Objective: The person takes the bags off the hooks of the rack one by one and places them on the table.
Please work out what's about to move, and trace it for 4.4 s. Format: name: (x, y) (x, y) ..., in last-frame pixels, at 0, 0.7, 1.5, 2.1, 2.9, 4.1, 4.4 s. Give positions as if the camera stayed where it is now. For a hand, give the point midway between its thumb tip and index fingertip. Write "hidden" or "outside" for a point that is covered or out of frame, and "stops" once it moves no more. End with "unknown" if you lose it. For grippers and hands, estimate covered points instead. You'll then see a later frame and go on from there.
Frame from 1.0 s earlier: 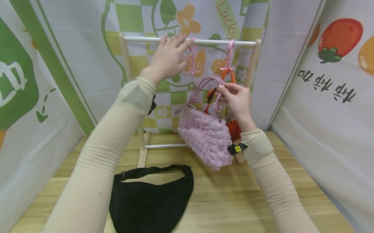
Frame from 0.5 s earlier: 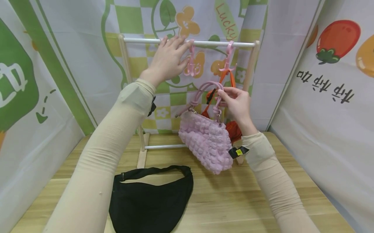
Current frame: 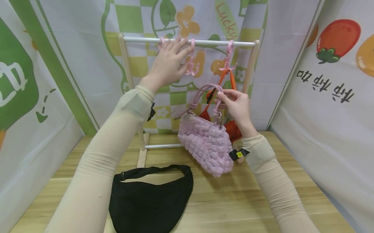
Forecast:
pink quilted handbag: (206, 144) (206, 146) (206, 148) (204, 150) (197, 149) (194, 148) (193, 148)
left hand: (187, 57) (185, 76) (190, 97) (188, 106) (182, 104) (176, 102) (175, 102)
right hand: (213, 93) (213, 96) (212, 97) (212, 98) (214, 103) (213, 107) (213, 107)

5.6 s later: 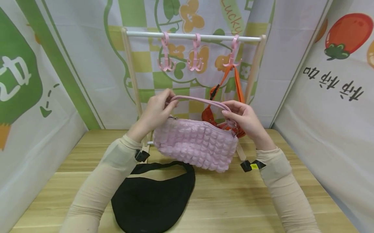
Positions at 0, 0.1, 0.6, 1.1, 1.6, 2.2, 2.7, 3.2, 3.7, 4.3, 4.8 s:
pink quilted handbag: (196, 144) (195, 144) (195, 148) (195, 149) (195, 149) (195, 149) (195, 150) (195, 150) (196, 148) (198, 150) (202, 154)
left hand: (173, 102) (172, 102) (171, 106) (170, 109) (169, 110) (168, 111) (166, 112) (165, 112) (165, 114) (162, 118) (164, 120)
right hand: (216, 110) (215, 111) (217, 112) (217, 115) (217, 114) (217, 117) (218, 123) (219, 123) (220, 124) (225, 123) (227, 124)

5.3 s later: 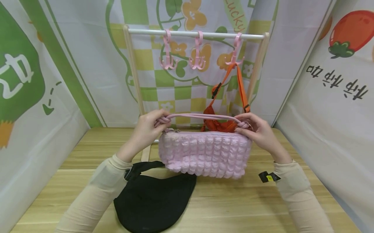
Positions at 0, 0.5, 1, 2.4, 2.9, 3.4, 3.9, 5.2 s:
pink quilted handbag: (205, 154) (205, 154) (206, 156) (219, 172) (220, 177) (218, 182) (217, 184) (218, 189)
left hand: (167, 121) (167, 120) (167, 123) (178, 137) (177, 142) (175, 145) (175, 148) (174, 157)
right hand: (231, 125) (232, 124) (232, 128) (243, 135) (243, 137) (238, 142) (237, 145) (234, 151)

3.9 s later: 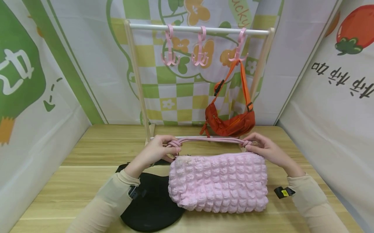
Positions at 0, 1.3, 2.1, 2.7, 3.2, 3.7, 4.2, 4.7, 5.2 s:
left hand: (176, 147) (176, 155) (173, 158) (172, 158) (171, 160) stops
right hand: (239, 144) (236, 150) (234, 152) (233, 153) (232, 154) stops

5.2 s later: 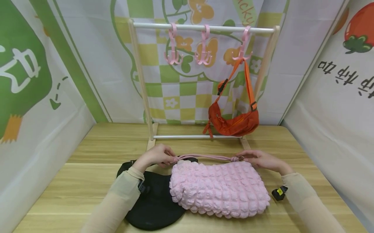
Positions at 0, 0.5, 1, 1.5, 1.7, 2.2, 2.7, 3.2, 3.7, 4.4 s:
left hand: (172, 158) (171, 159) (169, 159) (166, 153) (165, 150) (160, 136) (158, 126) (162, 116) (167, 108) (174, 95)
right hand: (234, 157) (235, 157) (237, 157) (241, 152) (244, 148) (252, 137) (256, 130) (259, 121) (259, 113) (257, 100)

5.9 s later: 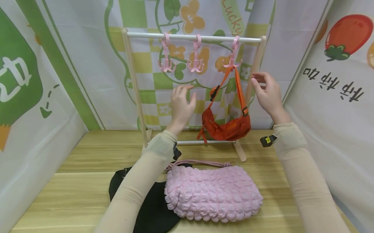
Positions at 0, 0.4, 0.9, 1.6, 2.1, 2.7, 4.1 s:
left hand: (190, 91) (196, 88) (201, 87) (207, 86) (212, 86) (213, 89) (209, 93)
right hand: (246, 77) (245, 71) (245, 60) (238, 47) (234, 43) (232, 43) (234, 40)

